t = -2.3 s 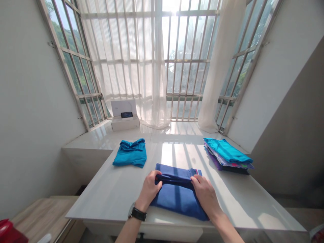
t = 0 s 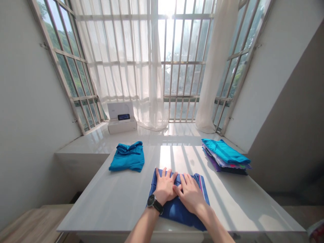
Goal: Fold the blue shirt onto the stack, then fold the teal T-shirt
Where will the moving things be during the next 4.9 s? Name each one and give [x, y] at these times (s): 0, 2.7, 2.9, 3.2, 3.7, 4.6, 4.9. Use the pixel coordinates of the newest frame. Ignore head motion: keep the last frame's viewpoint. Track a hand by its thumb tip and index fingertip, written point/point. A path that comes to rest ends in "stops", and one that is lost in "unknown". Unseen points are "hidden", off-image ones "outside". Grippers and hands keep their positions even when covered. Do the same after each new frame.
dark blue polo shirt: [179, 198] [229, 142] [228, 144] [228, 149] [230, 148] [224, 152] [224, 152]
teal T-shirt with white print: [128, 157] [128, 157] [128, 157] [128, 157] [128, 157] [128, 157] [131, 165]
left hand: [181, 184]/[177, 173] [210, 135]/[216, 135] unknown
right hand: [174, 186]/[178, 176] [243, 149]/[243, 148] unknown

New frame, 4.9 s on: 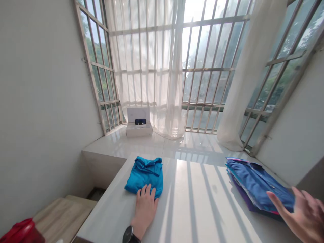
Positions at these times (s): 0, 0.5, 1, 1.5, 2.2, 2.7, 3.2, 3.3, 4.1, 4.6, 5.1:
teal T-shirt with white print: [145, 177] [155, 191] [165, 207] [171, 215] [182, 223] [176, 230] [181, 242] outside [178, 224] [176, 219] [181, 218]
left hand: [155, 198]/[155, 189] [160, 221]/[163, 216] [170, 239]/outside [163, 237]/outside outside [141, 210]/[147, 200] [151, 224]/[155, 226] [146, 215]/[150, 223] [152, 187]/[155, 181] [155, 216]/[154, 201] [154, 211]/[155, 201]

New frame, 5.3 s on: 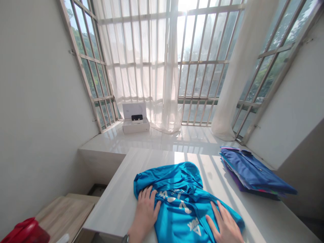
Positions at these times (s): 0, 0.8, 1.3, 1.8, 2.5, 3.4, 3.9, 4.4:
left hand: [158, 200]/[158, 191] [159, 199]/[157, 194] [157, 199]/[159, 195] [158, 200]/[158, 197] [158, 200]/[158, 197] [148, 194]/[148, 197] [137, 194]/[141, 192] [148, 182]/[150, 182]
right hand: [209, 217]/[212, 204] [210, 216]/[212, 204] [209, 216]/[212, 204] [209, 216]/[212, 204] [209, 217]/[212, 204] [212, 214]/[215, 203] [211, 206]/[212, 201] [200, 217]/[202, 203]

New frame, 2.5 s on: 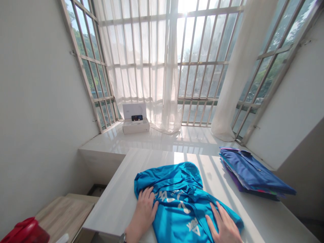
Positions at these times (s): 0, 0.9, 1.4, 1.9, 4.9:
teal T-shirt with white print: [180, 202] [178, 203] [179, 204] [178, 205] [179, 218]
left hand: [157, 200]/[157, 197] [147, 194]/[148, 197] [136, 194]/[140, 192] [147, 182]/[149, 182] unknown
right hand: [208, 217]/[211, 204] [211, 214]/[214, 203] [210, 206]/[211, 201] [199, 217]/[201, 204] [210, 205]/[212, 209]

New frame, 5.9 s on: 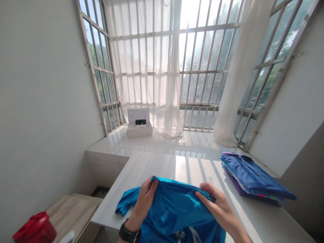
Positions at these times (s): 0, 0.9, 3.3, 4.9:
teal T-shirt with white print: [175, 213] [170, 211] [171, 215] outside
left hand: [161, 183]/[165, 190] [130, 170]/[133, 171] [146, 190]/[149, 184] [135, 173]/[139, 167]
right hand: [196, 191]/[198, 195] [203, 201]/[206, 212] [204, 195]/[205, 191] [276, 166]/[258, 164]

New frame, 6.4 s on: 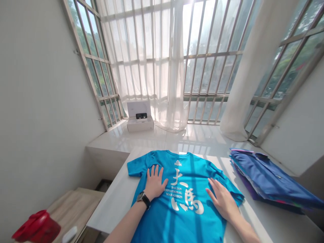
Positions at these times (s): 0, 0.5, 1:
right hand: [207, 189]/[206, 180] [192, 196]/[197, 185] [194, 195]/[197, 182]

